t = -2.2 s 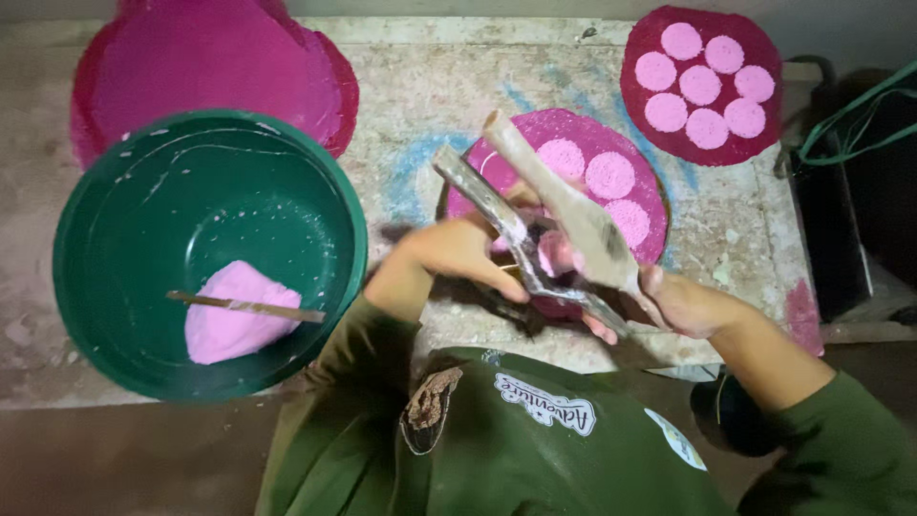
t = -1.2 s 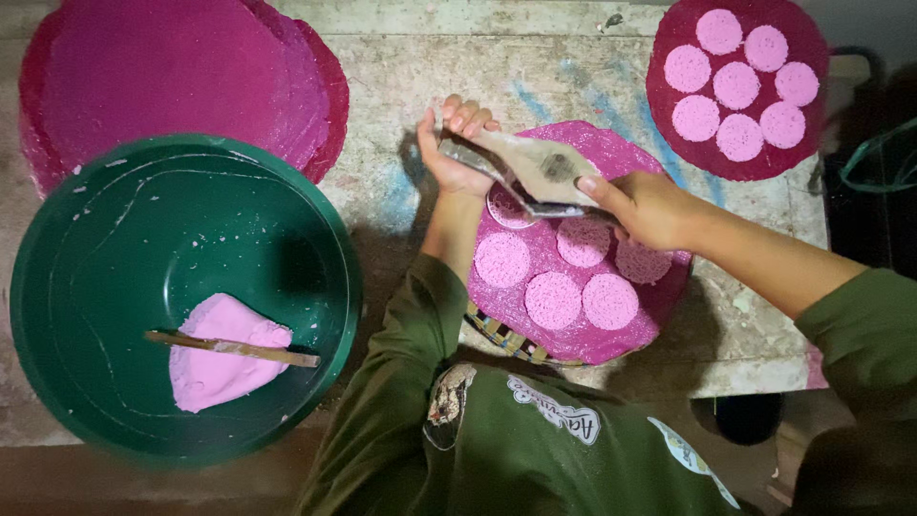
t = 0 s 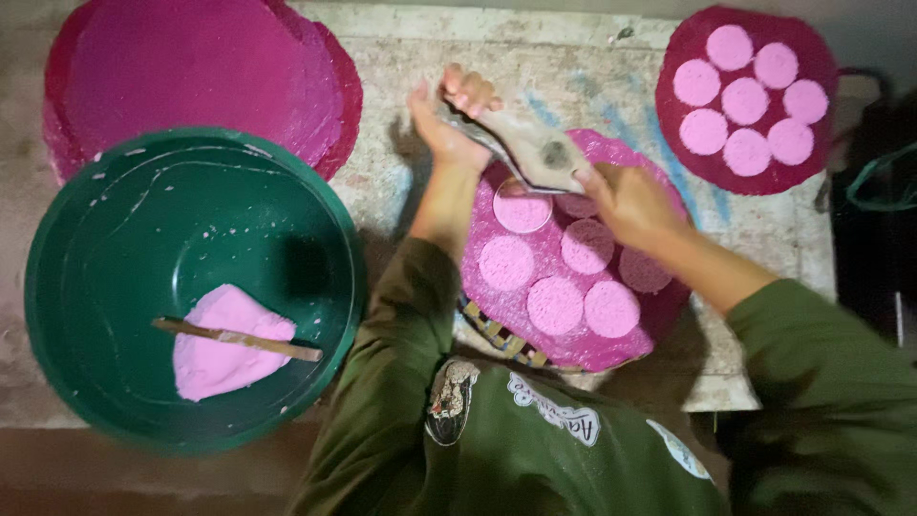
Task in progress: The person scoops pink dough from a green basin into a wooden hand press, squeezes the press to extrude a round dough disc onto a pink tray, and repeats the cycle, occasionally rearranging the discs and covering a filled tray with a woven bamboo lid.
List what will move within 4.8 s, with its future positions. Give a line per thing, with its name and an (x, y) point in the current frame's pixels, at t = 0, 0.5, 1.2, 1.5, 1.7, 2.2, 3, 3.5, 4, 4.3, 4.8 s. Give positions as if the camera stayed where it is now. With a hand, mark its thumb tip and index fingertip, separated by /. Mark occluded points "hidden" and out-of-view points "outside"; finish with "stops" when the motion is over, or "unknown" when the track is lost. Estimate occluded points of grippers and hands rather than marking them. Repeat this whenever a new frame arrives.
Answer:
wooden hand press with brass nozzle: (537, 155) (413, 96) (386, 125) stops
thin white ring mold: (523, 205) (523, 205) (520, 213) (494, 235) (426, 299) hidden hidden (396, 317) stops
round pink mesh mat: (576, 252) (576, 252) (576, 252) (576, 252) (576, 252) (562, 245) (535, 258) (588, 245) (742, 205) (718, 204) (720, 175)
round woven bamboo tray: (569, 262) (569, 262) (569, 262) (569, 262) (569, 262) (569, 262) (569, 262) (569, 262) (569, 262) (563, 287) (537, 248)
left hand: (421, 67)/(453, 80) (454, 250)/(446, 240) (535, 235)/(510, 168) (498, 256)/(472, 196) (438, 315)/(390, 261) (451, 271)/(421, 239) (448, 244)/(444, 231) (528, 239)/(547, 193) (733, 169)/(782, 116) (627, 180)/(642, 149) (462, 302)/(444, 272)
right hand: (581, 172)/(591, 193) (425, 128)/(460, 93) (611, 136)/(615, 109) (737, 269)/(740, 262) (694, 286)/(697, 274) (660, 230)/(672, 226) (650, 258)/(664, 256) (744, 254)/(741, 248) outside (805, 280)/(829, 270) (606, 316)/(590, 299)

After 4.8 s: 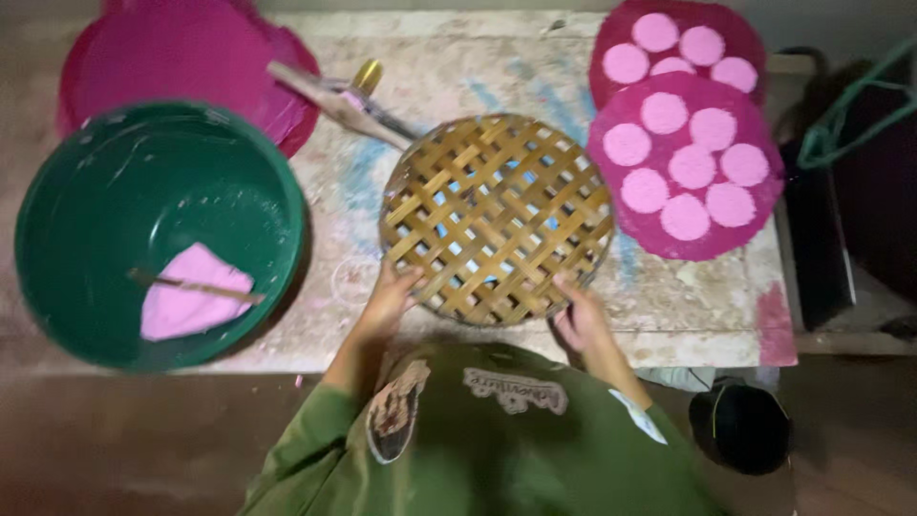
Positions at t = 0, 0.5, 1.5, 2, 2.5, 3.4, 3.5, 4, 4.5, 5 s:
wooden hand press with brass nozzle: (348, 105) (348, 105) (348, 105) (348, 105) (348, 105) (303, 46) outside (108, 341) (55, 292) (203, 217)
round pink mesh mat: (179, 60) (179, 60) (158, 48) (386, 101) (516, 188) (505, 180) stops
round woven bamboo tray: (496, 218) (497, 193) stops
left hand: (421, 265)/(409, 241) (387, 279)/(381, 256) (213, 298)/(208, 288) (189, 302)/(188, 289) (194, 298)/(193, 283) (202, 286)/(198, 268) (178, 267)/(170, 246) (96, 352)/(129, 307) (1, 315)/(49, 286) (204, 260)/(211, 240)
right hand: (559, 275)/(547, 264) (560, 208)/(588, 183) (194, 59)/(199, 62) (455, 87)/(430, 67) (567, 274)/(552, 261) (291, 86)/(322, 67) (255, 52)/(279, 53) (84, 354)/(70, 282) (169, 322)/(188, 286) (138, 223)/(75, 145)

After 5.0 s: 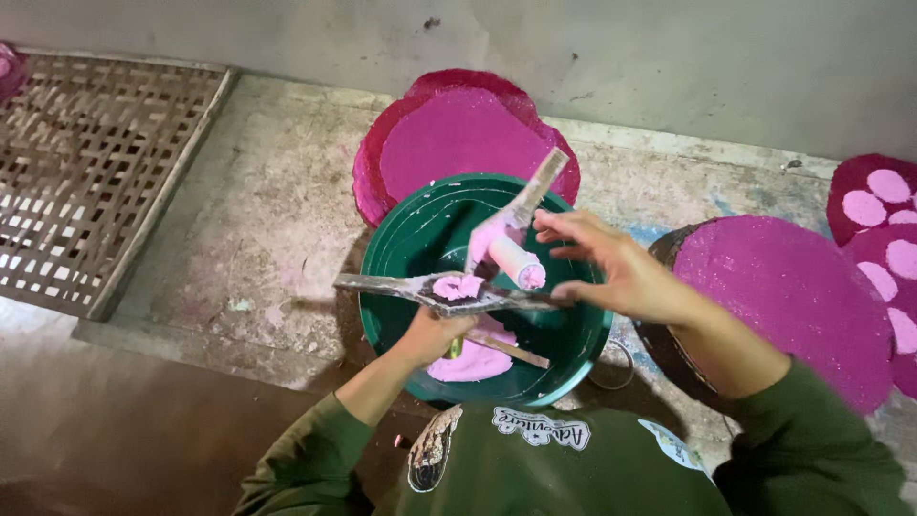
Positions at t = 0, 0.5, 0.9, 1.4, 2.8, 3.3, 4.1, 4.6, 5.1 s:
wooden hand press with brass nozzle: (473, 280) (442, 277) (447, 294) (450, 290) (401, 298) (420, 299) (436, 283) (434, 266) (404, 255)
flat bamboo spatula: (502, 347) (502, 347) (502, 347) (502, 347) (477, 321) (521, 309) (518, 273) (508, 270) (466, 236)
left hand: (476, 320)/(476, 301) (460, 301)/(441, 267) (455, 308)/(435, 261) (451, 302)/(414, 256) (419, 297)/(381, 270) (436, 309)/(404, 267) (452, 304)/(433, 262) (437, 290)/(411, 225) (402, 267)/(367, 208)
right hand: (552, 294)/(536, 224) (517, 276)/(519, 261) (461, 326)/(456, 307) (476, 309)/(449, 296) (494, 336)/(495, 335) (543, 307)/(528, 321) (501, 299)/(496, 289) (485, 291)/(479, 280) (510, 253)/(501, 239)

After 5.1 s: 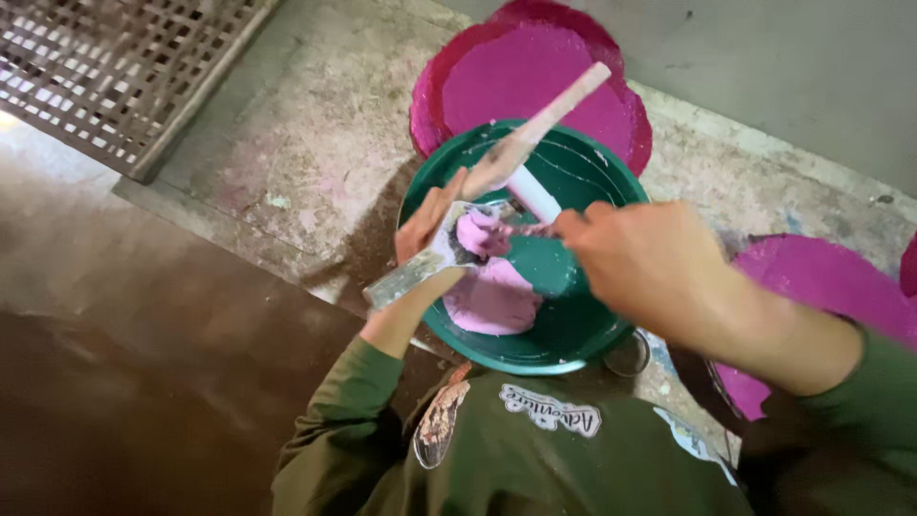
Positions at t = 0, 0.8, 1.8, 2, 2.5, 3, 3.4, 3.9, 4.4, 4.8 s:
wooden hand press with brass nozzle: (476, 222) (441, 185) (451, 227) (445, 206) (545, 270) (741, 429) (813, 431) outside outside (827, 445)
thin white ring mold: (625, 351) (625, 351) (625, 351) (625, 351) hidden hidden hidden (606, 356) (725, 379) (758, 387)
flat bamboo spatula: (556, 231) (499, 266) (562, 189) (540, 206) (517, 328) stops
left hand: (479, 236)/(466, 179) (456, 208)/(424, 154) (447, 265)/(454, 226) (457, 250)/(461, 218) (516, 311)/(544, 299) (717, 436)/(716, 402) (787, 448)/(796, 381) (604, 380)/(606, 376) (701, 396)/(710, 392) (783, 340)/(847, 327)
right hand: (590, 256)/(585, 241) (521, 279)/(506, 248) (587, 209)/(569, 177) (562, 228)/(549, 195) (645, 259)/(628, 185) (808, 509)/(852, 502) outside/(822, 402) outside/(897, 467) outside/(877, 476) (886, 493)/(781, 487)

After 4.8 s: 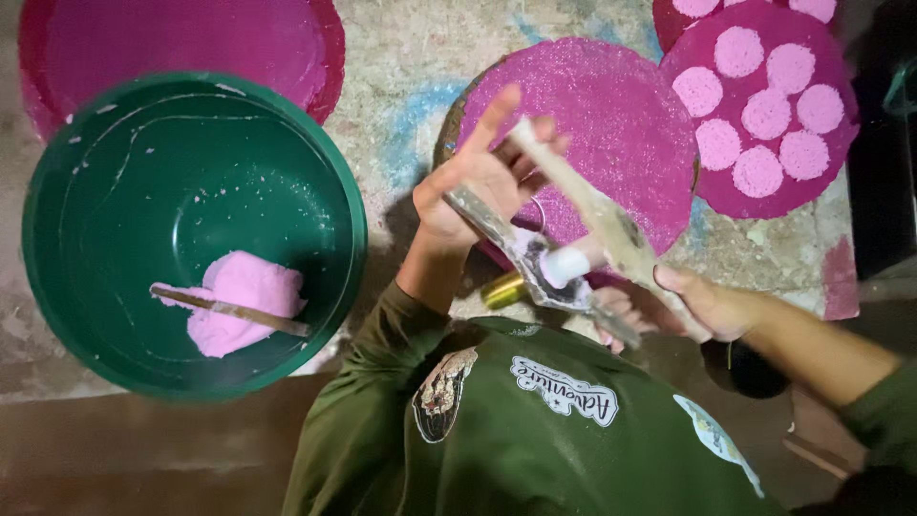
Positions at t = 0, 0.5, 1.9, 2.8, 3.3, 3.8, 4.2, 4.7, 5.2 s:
wooden hand press with brass nozzle: (576, 255) (567, 197) (535, 171) (691, 185) (741, 210) (719, 212) (575, 198) (507, 165) (522, 151)
thin white ring mold: (517, 218) (517, 218) (517, 218) (508, 220) (498, 140) (505, 184) (505, 196) stops
left hand: (452, 169)/(517, 107) (455, 132)/(461, 108) (428, 100)/(445, 99) (513, 263)/(488, 182) (467, 142)/(427, 93) (498, 221)/(500, 216) (450, 143)/(507, 97) (377, 102)/(400, 117) (408, 87)/(423, 102)
right hand: (656, 267)/(590, 301) (632, 208)/(611, 250) (589, 195)/(607, 244) (738, 247)/(653, 212) (783, 283)/(683, 244) (757, 275)/(667, 239) (641, 221)/(599, 254) (550, 179)/(577, 218) (564, 166)/(583, 167)

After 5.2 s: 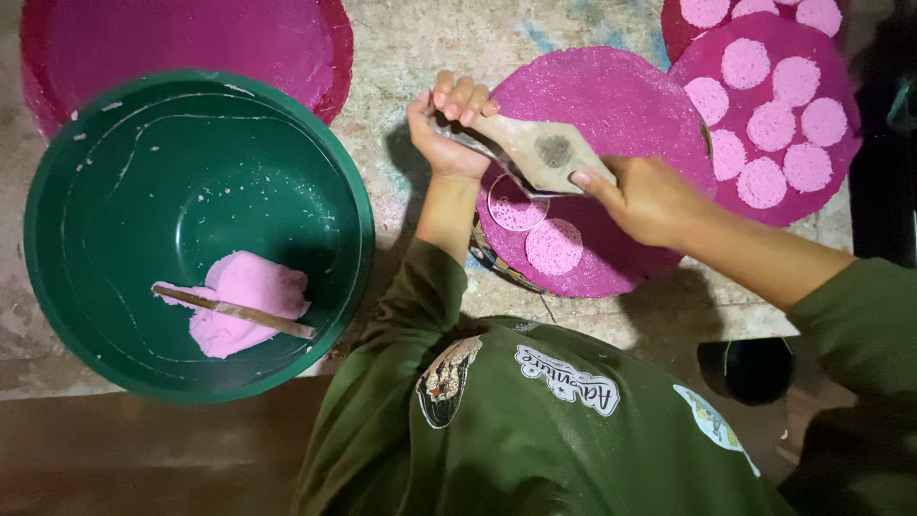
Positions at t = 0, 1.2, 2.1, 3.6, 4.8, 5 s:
wooden hand press with brass nozzle: (536, 158) (525, 156) (684, 206) (182, 245) (46, 275) (69, 282)
flat bamboo spatula: (234, 311) (234, 311) (234, 311) (234, 311) (240, 277) (285, 222)
left hand: (424, 90)/(438, 106) (408, 91)/(438, 77) (577, 229)/(631, 127) (216, 284)/(201, 248) (85, 260)/outside (95, 265)/(4, 246)
right hand: (579, 175)/(596, 176) (576, 190)/(568, 185) (669, 287)/(655, 286) (198, 262)/(99, 211) (268, 286)/(251, 267) (285, 233)/(282, 223)

